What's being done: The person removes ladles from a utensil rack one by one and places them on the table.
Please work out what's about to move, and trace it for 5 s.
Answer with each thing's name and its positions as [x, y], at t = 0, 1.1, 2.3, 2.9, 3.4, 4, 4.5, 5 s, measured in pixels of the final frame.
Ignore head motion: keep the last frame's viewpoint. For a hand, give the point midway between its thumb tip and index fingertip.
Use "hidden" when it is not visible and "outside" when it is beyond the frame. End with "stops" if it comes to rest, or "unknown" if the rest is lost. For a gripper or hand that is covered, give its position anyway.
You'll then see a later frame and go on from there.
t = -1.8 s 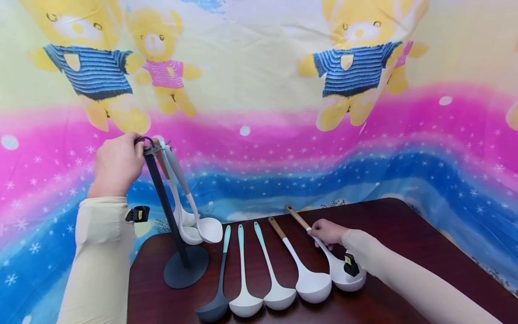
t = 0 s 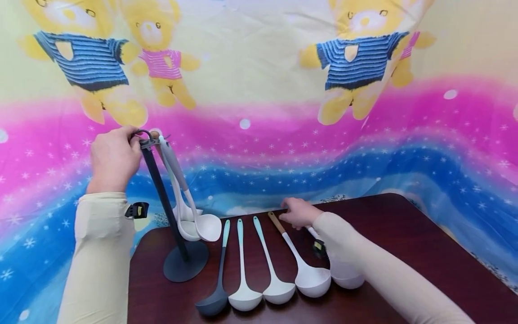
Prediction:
white ladle with gray handle: [187, 192] [189, 193] [205, 194] [227, 207] [268, 207] [319, 208] [353, 221] [368, 238]
right hand: [281, 213] [186, 198] [200, 197] [221, 208] [260, 203] [309, 202] [341, 215] [356, 233]

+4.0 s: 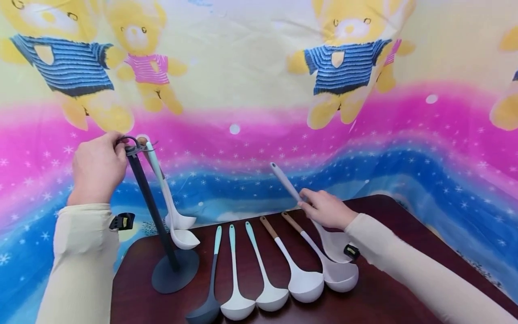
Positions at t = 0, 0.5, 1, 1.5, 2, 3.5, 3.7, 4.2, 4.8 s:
white ladle with gray handle: [310, 212] [343, 224] [358, 240] [362, 248] [354, 244] [363, 244] stops
right hand: [300, 206] [332, 218] [347, 235] [349, 242] [343, 239] [315, 219] [290, 211] [225, 206] [186, 212]

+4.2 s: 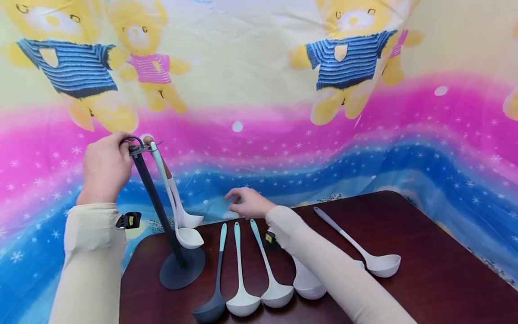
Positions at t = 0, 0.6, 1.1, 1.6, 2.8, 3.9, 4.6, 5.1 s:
white ladle with mint handle: [170, 193] [170, 193] [170, 193] [175, 200] [204, 203] [272, 208] [323, 207] [363, 212]
right hand: [229, 204] [190, 210] [173, 212] [175, 214] [200, 208] [267, 206] [317, 203] [355, 210]

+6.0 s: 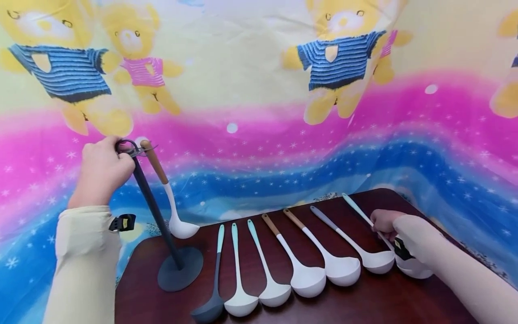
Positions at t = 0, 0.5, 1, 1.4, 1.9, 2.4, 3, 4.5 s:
white ladle with wooden handle: [168, 190] [168, 190] [168, 190] [168, 190] [168, 190] [168, 190] [170, 193] [187, 188]
left hand: [125, 153] [126, 155] [131, 148] stops
right hand: [377, 232] [378, 236] [378, 236] [370, 226] [307, 210] [213, 206] [171, 201] [186, 193]

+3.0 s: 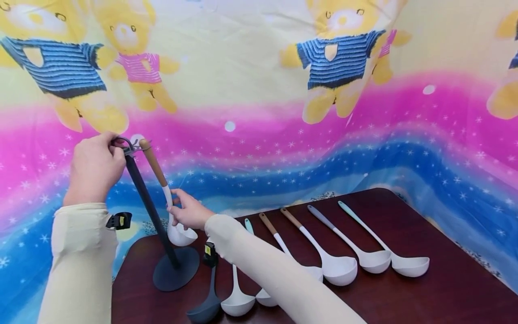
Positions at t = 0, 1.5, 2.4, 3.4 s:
white ladle with wooden handle: [167, 192] [184, 187] [254, 190] [388, 201]
right hand: [168, 200] [182, 192] [250, 195] [383, 201]

